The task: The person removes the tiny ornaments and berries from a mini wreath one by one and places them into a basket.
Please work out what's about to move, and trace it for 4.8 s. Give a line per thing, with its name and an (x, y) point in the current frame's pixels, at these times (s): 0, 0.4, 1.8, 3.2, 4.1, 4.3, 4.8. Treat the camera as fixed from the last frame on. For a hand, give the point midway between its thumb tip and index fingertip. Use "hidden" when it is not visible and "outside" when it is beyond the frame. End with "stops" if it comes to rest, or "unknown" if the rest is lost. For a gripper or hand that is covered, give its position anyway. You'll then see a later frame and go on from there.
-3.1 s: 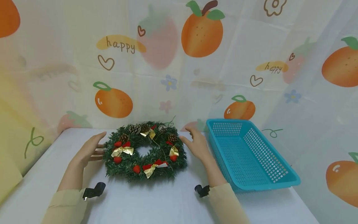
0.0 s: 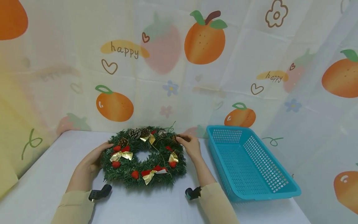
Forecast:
small brown pine cone: (175, 139) (177, 137) (202, 116) (235, 121) (232, 135) (233, 135) (232, 156)
right hand: (175, 137) (177, 133) (200, 114) (229, 118) (227, 131) stops

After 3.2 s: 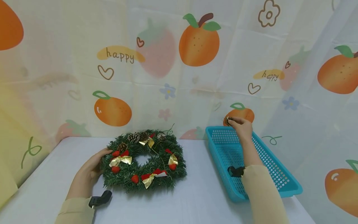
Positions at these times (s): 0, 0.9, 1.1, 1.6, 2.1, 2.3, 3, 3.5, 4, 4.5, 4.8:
small brown pine cone: (228, 121) (226, 134) (226, 135) (224, 156) stops
right hand: (227, 119) (226, 131) (225, 131) (226, 131) (227, 128) (226, 126) (227, 119) (216, 117) (199, 118) (182, 120) (173, 123)

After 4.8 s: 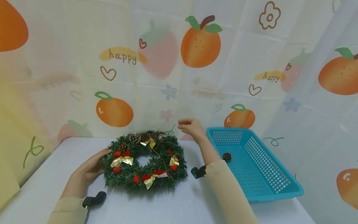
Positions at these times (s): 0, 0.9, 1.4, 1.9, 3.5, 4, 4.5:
small white-tipped pine cone: (162, 137) (162, 137) (162, 137) (162, 137) (166, 132) (172, 129) hidden
right hand: (174, 123) (162, 128) (159, 131) (158, 135) (162, 128) (170, 125) unknown

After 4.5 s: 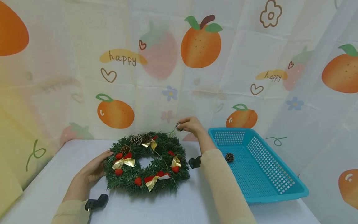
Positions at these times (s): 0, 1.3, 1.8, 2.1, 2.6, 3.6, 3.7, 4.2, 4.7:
small white-tipped pine cone: hidden (204, 125) (211, 128) (214, 129) (220, 130) (226, 137) (226, 137) (226, 139) (226, 151)

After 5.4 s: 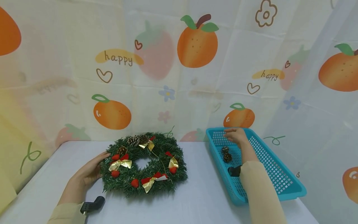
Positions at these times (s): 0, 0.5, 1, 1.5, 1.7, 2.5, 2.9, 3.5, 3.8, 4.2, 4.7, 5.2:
right hand: (221, 132) (221, 127) (218, 122) (213, 120) (208, 119) (195, 119) (187, 120) (171, 123) (165, 125) (158, 126) (150, 128) (144, 132)

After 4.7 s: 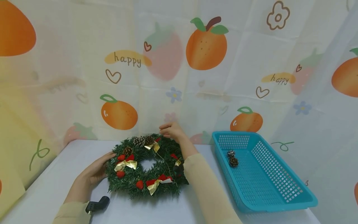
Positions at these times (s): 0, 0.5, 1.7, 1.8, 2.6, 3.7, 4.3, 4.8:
dark pine cone: (149, 141) (149, 141) (147, 141) (147, 141) (149, 139) (159, 130) (163, 130) (171, 128)
right hand: (156, 129) (150, 133) (147, 139) (147, 138) (150, 135) (158, 127) (163, 126) (170, 124)

